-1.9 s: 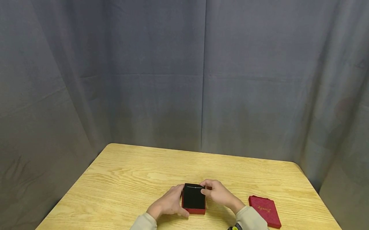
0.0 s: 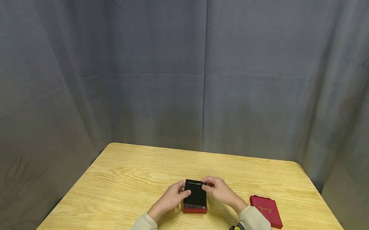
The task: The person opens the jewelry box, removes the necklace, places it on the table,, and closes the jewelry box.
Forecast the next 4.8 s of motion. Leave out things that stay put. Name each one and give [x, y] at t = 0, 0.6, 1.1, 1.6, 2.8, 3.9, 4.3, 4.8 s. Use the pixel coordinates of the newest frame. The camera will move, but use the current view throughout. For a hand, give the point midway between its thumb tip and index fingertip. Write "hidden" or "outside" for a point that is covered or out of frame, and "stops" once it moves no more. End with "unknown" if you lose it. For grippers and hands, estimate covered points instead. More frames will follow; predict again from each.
silver pendant necklace: [196, 183] [196, 183] [196, 182] [198, 181] [201, 177] [208, 174] [210, 172] [212, 172]
right hand: [201, 181] [200, 180] [201, 179] [204, 176] [208, 171] [215, 165] [219, 163] [223, 161]

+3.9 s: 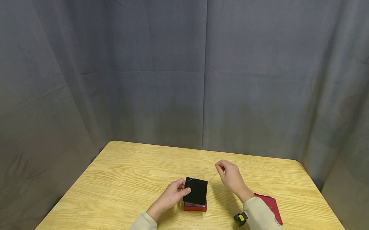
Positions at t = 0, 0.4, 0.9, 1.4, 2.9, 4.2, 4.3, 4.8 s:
silver pendant necklace: [208, 172] [211, 170] [212, 170] [214, 169] [220, 169] [225, 172] [229, 175] [239, 176]
right hand: [215, 164] [219, 162] [223, 159] [228, 156] [235, 155] [241, 155] [243, 157] [248, 162]

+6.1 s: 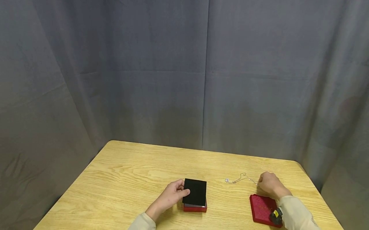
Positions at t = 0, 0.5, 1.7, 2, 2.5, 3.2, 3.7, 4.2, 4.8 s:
right hand: [256, 181] [247, 174] [227, 174] [221, 174] [213, 174] [201, 176] stops

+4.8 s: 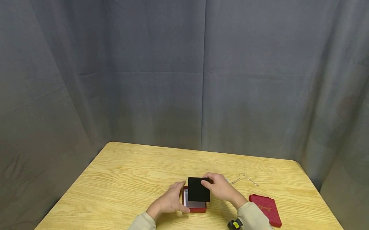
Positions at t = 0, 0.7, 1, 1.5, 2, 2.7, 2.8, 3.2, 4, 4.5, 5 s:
black foam insert pad: [199, 189] [198, 190] [199, 190] [198, 194] [196, 195] stops
right hand: [201, 178] [201, 178] [201, 177] [200, 180] [199, 181] [198, 183] [198, 183] [197, 183] [197, 187] stops

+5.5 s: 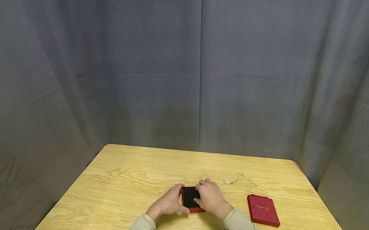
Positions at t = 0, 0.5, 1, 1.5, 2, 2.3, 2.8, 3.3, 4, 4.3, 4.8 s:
right hand: [195, 190] [195, 191] [195, 194] [195, 195] [194, 195] [195, 194] [200, 188] [213, 188] [232, 188] [240, 190] [254, 197]

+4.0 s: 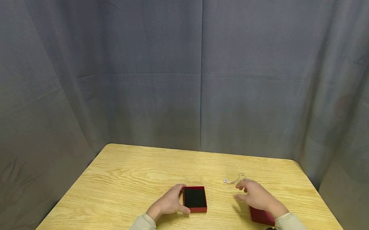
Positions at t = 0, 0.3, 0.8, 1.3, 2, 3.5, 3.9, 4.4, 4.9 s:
red jewelry box lid with gold lettering: [263, 214] [263, 214] [263, 214] [264, 209] [263, 208] [233, 194] [225, 192] [215, 192] [209, 194]
right hand: [233, 188] [241, 190] [254, 197] [259, 204] [261, 207] [234, 191] [228, 189] [219, 189] [213, 190]

